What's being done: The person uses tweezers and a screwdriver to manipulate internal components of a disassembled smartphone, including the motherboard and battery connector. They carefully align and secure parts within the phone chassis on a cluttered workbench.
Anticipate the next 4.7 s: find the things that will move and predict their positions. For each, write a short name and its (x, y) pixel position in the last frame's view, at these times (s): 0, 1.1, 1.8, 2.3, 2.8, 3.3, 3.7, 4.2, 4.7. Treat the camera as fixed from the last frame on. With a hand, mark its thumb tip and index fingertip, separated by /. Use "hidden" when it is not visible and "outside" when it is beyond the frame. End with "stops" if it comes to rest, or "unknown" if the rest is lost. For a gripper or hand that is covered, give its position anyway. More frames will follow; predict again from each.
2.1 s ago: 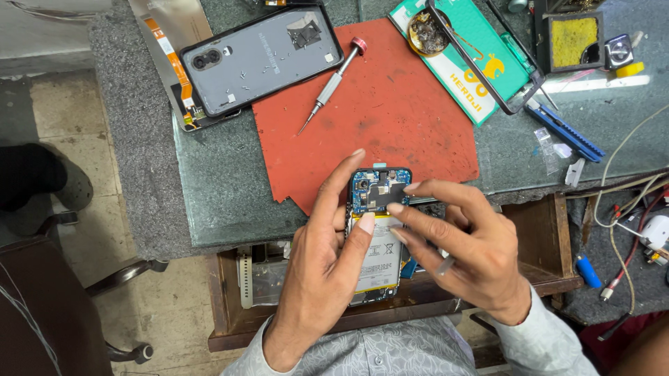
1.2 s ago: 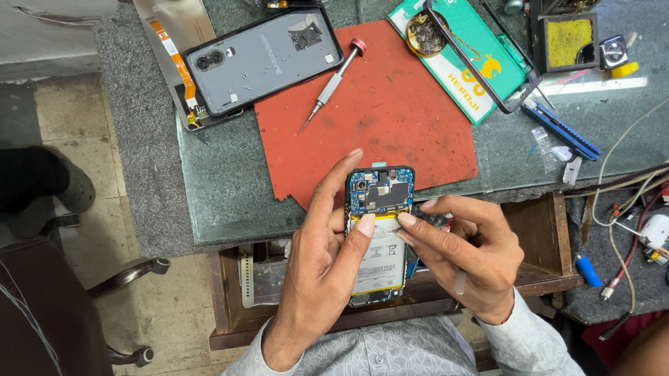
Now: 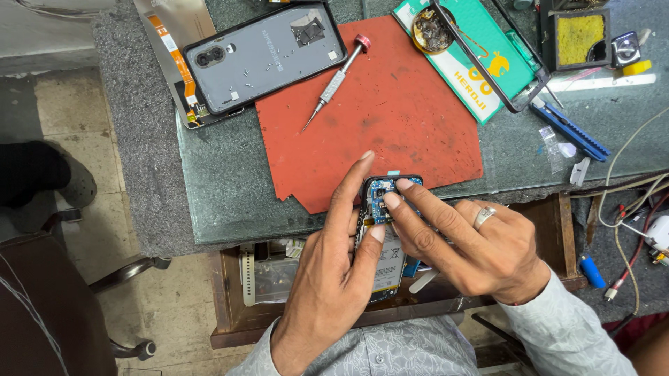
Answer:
open smartphone chassis with white battery: (386, 242) (390, 250) (363, 162) (375, 134) (368, 141) (356, 142) stops
blue phone motherboard: (392, 201) (396, 207) (404, 144) (418, 129) (407, 137) (427, 119) (432, 116) stops
metal tweezers: (429, 277) (502, 247) (513, 152) (503, 115) (436, 107) (474, 79) (480, 79) stops
left hand: (375, 230)/(360, 157) (379, 236)/(367, 170) (381, 146)/(416, 96) (394, 142)/(400, 86) (383, 184)/(379, 101) (391, 191)/(392, 120) (385, 195)/(394, 148) (383, 205)/(393, 151) (399, 188)/(398, 172)
right hand: (399, 215)/(393, 191) (457, 209)/(431, 186) (550, 137)/(483, 145) (479, 119)/(471, 95) (417, 181)/(418, 110) (426, 161)/(452, 79) (428, 158)/(459, 77) stops

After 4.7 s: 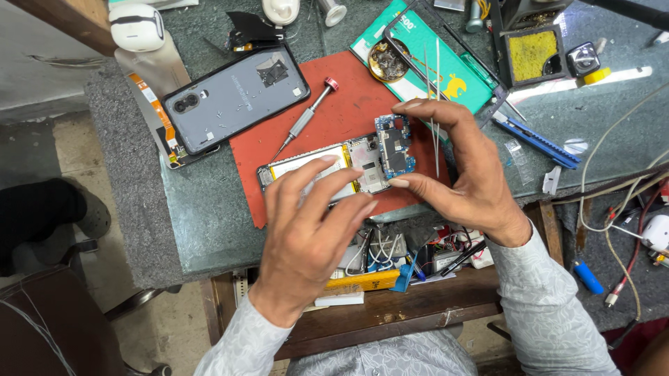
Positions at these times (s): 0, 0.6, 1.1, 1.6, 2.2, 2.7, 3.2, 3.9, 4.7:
blue phone motherboard: (394, 145) (377, 165) (374, 166) (375, 172) (370, 162) (373, 163) stops
metal tweezers: (434, 110) (413, 127) (408, 134) (408, 136) (465, 106) (449, 121) (440, 127) (443, 125) (438, 133)
left hand: (369, 215)/(366, 199) (359, 228)/(343, 194) (378, 217)/(369, 154) (374, 214)/(368, 161) (365, 198)/(361, 167) (372, 199)/(361, 172) (374, 200)/(363, 170) (373, 199)/(369, 161) (373, 201)/(369, 160)
right hand: (395, 185)/(414, 111) (385, 202)/(393, 131) (381, 202)/(388, 131) (384, 210)/(387, 138) (450, 131)/(446, 95) (445, 121)/(439, 118) (427, 128)/(419, 118) (452, 131)/(432, 117) (446, 144)/(420, 123)

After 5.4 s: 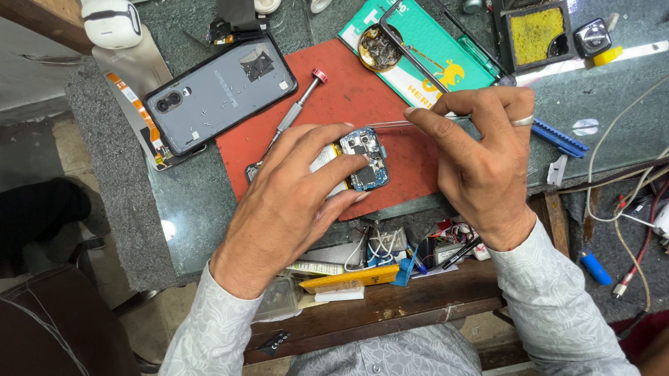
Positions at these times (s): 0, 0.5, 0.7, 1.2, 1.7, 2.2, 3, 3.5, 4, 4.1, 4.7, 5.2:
metal tweezers: (432, 120) (427, 152) (423, 226) (417, 217) (416, 218) (415, 219) (406, 223) stops
left hand: (360, 203)/(360, 165) (363, 201)/(363, 163) (362, 203)/(363, 163) (361, 211)/(360, 138) (345, 203)/(331, 147) (345, 204)/(339, 155) (348, 200)/(339, 154) (345, 204)/(336, 155) (349, 208)/(341, 155) (350, 208)/(342, 154) (348, 204)/(341, 157) (343, 207)/(339, 154)
right hand: (442, 130)/(413, 109) (421, 154)/(425, 138) (387, 200)/(389, 168) (384, 191)/(380, 162) (382, 191)/(379, 163) (379, 193)/(376, 162) (368, 200)/(362, 165) stops

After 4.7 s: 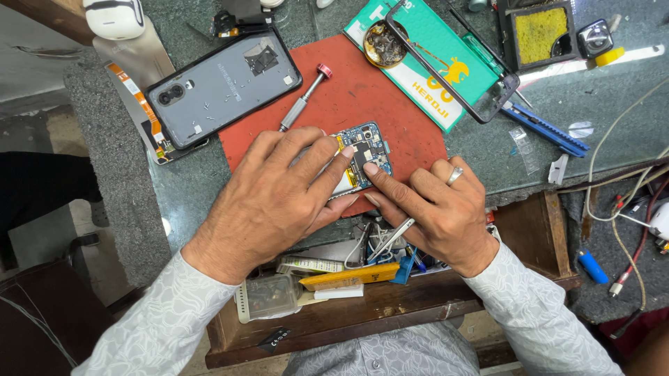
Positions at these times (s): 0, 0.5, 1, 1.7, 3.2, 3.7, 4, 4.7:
metal tweezers: (408, 222) (409, 220) (408, 221) (409, 218) (409, 231) (404, 237) (397, 236) (429, 209)
left hand: (350, 201)/(344, 153) (345, 204)/(342, 150) (345, 203)/(328, 162) (341, 202)/(305, 170) (340, 205)/(331, 187) (336, 226)/(335, 180) (341, 228)/(339, 179) (349, 214)/(328, 163)
right hand: (370, 199)/(366, 166) (371, 196)/(368, 165) (370, 198)/(368, 165) (373, 197)/(370, 162) (380, 199)/(369, 175) (385, 202)/(357, 178) (374, 200)/(357, 178) (402, 157)/(395, 143)

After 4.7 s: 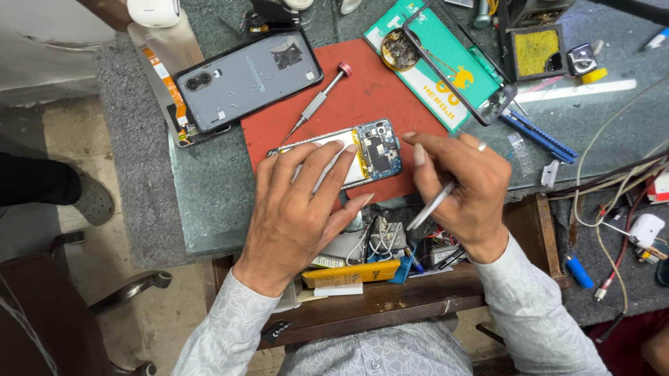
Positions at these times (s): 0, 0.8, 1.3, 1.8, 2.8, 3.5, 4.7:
metal tweezers: (439, 198) (410, 180) (398, 173) (387, 204) (391, 203) (389, 198) (439, 171)
left hand: (363, 203)/(348, 151) (364, 203)/(345, 157) (362, 200)/(343, 157) (361, 197)/(341, 155) (360, 191)/(337, 142) (361, 192)/(339, 144) (358, 191)/(332, 140)
right hand: (416, 150)/(410, 136) (391, 145)/(383, 124) (382, 145)/(380, 131) (379, 167)/(364, 141) (381, 170)/(367, 145) (378, 166)/(366, 137) (422, 128)/(418, 110)

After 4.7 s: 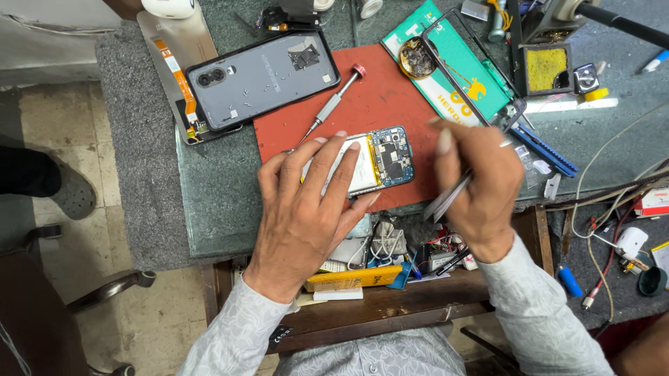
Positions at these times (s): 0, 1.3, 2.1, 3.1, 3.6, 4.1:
open smartphone chassis with white battery: (347, 166) (393, 161) (403, 156) (406, 161) (397, 157) (399, 158)
blue phone motherboard: (392, 157) (414, 116) (415, 118) (417, 128) (405, 115) (408, 117)
metal tweezers: (462, 182) (422, 87) stops
left hand: (372, 197)/(351, 144) (389, 146)/(374, 145) (401, 171)/(388, 127) (396, 178)/(388, 131) (392, 166)/(385, 124) (396, 168)/(387, 127)
right hand: (440, 136)/(438, 118) (515, 280)/(551, 234) (416, 141)/(436, 79) (407, 143)/(436, 95) (428, 147)/(442, 78) (418, 136)/(438, 84)

